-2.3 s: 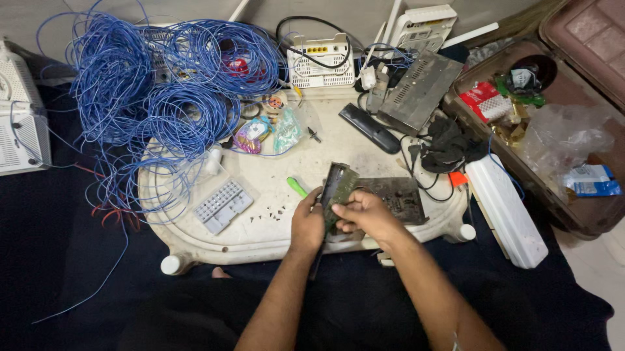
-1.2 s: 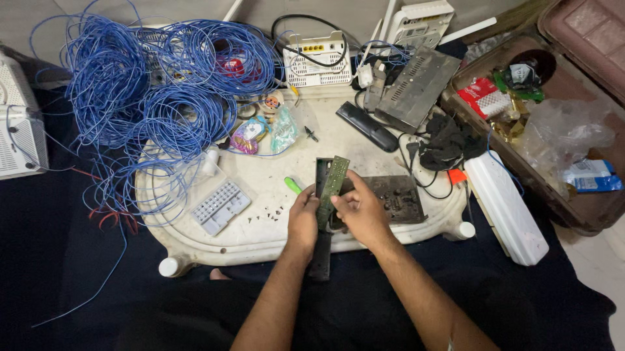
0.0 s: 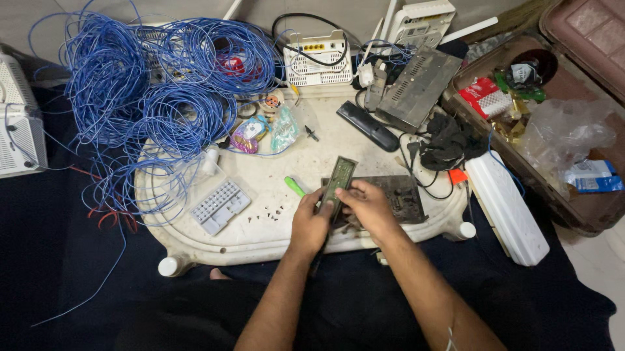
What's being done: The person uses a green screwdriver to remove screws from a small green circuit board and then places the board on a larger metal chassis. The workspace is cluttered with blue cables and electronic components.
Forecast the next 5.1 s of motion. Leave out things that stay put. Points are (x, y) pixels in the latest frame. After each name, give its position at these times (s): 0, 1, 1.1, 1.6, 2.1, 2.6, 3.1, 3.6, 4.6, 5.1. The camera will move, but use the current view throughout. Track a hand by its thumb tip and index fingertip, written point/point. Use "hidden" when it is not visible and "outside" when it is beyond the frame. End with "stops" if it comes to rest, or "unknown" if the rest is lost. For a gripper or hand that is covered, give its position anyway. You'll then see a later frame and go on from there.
small green circuit board: (337, 187) (334, 188) (334, 186) (332, 183) (316, 190) (266, 202) (250, 218) (261, 212) (310, 194) (310, 192)
long black plastic front panel: (326, 219) (325, 221) (324, 220) (323, 217) (312, 235) (284, 236) (280, 259) (282, 247) (304, 207) (303, 207)
green screwdriver: (296, 188) (296, 188) (296, 188) (296, 188) (296, 188) (297, 191) (293, 193) (285, 208) (330, 184) (331, 185)
left hand: (329, 204)/(326, 190) (329, 207)/(325, 205) (328, 200)/(328, 200) (329, 196)/(325, 199) (317, 202)/(310, 209) (267, 210)/(271, 217) (251, 223)/(253, 233) (264, 220)/(263, 229) (309, 203)/(302, 210) (311, 201)/(301, 209)
right hand: (339, 192)/(339, 193) (336, 191)/(333, 191) (336, 190)/(333, 192) (332, 184)/(334, 192) (321, 193)/(326, 199) (297, 205)/(301, 186) (294, 201)/(293, 188) (286, 217)/(284, 208) (313, 191)/(314, 184) (313, 191)/(314, 185)

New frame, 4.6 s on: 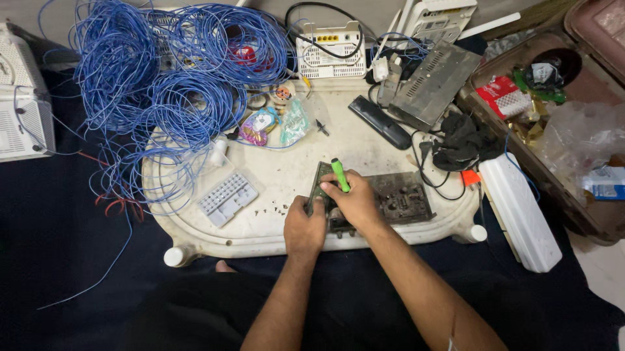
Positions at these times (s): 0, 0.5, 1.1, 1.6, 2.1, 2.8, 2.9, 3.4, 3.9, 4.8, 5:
long black plastic front panel: (313, 202) (312, 202) (314, 203) (320, 226) stops
green screwdriver: (342, 179) (342, 181) (336, 186) (360, 161) (351, 168) (343, 169) (345, 169) (339, 171) (337, 173) stops
right hand: (323, 186)/(325, 179) (324, 186)/(325, 180) (325, 188)/(331, 178) (352, 164)/(345, 166) (342, 171)/(341, 165) (331, 176)/(340, 161) (332, 176)/(344, 157) (339, 178)/(341, 151) (339, 169)/(339, 150) (337, 172)/(338, 160) (338, 171)/(339, 160)

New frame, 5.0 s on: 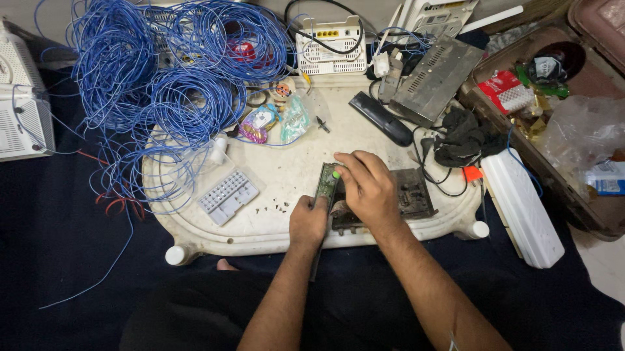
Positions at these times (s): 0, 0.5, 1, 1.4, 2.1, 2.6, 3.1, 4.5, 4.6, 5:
green screwdriver: (337, 174) (337, 174) (343, 169) (355, 163) (339, 172) (336, 175) stops
right hand: (339, 167)/(339, 155) (338, 168)/(339, 156) (350, 163)/(349, 152) (364, 155)/(365, 145) (341, 167)/(341, 157) (337, 171)/(337, 163) stops

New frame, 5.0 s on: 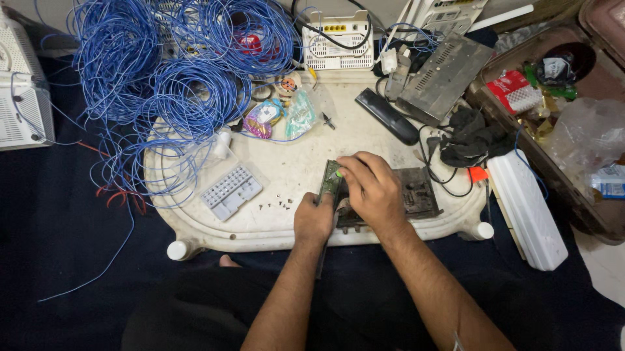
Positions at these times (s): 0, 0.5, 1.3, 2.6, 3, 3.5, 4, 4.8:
green screwdriver: (340, 173) (341, 173) (341, 172) (340, 169) (344, 169) (348, 165) (363, 163) (363, 164)
left hand: (327, 194)/(320, 202) (328, 194)/(320, 203) (327, 194)/(318, 201) (328, 194)/(319, 201) (328, 194)/(319, 202) (327, 193)/(319, 202) (326, 192)/(317, 196) (326, 193)/(319, 186)
right hand: (342, 170)/(342, 160) (343, 167)/(343, 158) (341, 168)/(344, 159) (342, 169)/(339, 149) (353, 168)/(340, 145) (361, 163)/(350, 144) (376, 155)/(374, 140) (348, 173)/(351, 168)

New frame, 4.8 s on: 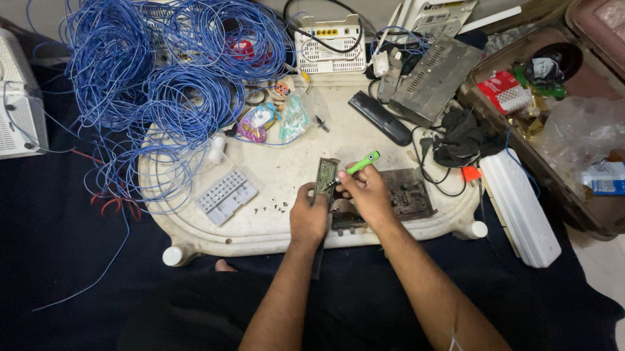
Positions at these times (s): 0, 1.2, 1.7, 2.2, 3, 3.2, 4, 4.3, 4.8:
long black plastic front panel: (322, 221) (321, 222) (321, 221) (323, 219) (319, 199) stops
green screwdriver: (357, 166) (364, 166) (359, 168) (365, 166) (340, 191) (343, 185) (338, 183) stops
right hand: (342, 175)/(346, 170) (348, 170)/(352, 166) (339, 172)/(344, 169) (358, 174)/(352, 171) (337, 195)/(336, 185) (341, 187)/(339, 176) (340, 185)/(344, 178) (337, 186)/(338, 176) (336, 188)/(335, 178)

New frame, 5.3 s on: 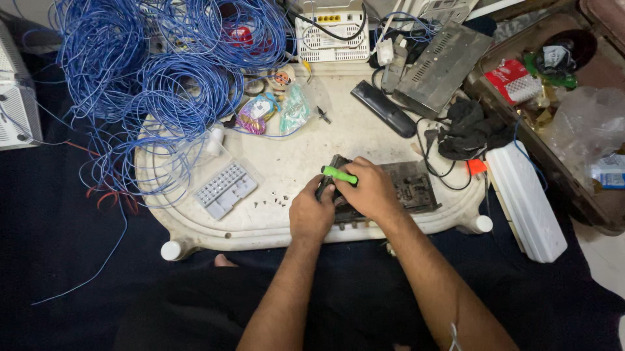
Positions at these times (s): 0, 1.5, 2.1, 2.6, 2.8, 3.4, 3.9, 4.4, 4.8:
green screwdriver: (341, 175) (339, 177) (337, 175) (363, 153) (358, 157) (347, 162) (345, 163) (342, 157) (342, 153)
right hand: (337, 179)/(340, 174) (336, 182)/(345, 180) (336, 181)/(343, 181) (348, 153)/(340, 153) (340, 168)/(341, 161) (333, 172)/(336, 164) (326, 175)/(336, 164) (324, 172)/(328, 162) (324, 171)/(327, 155)

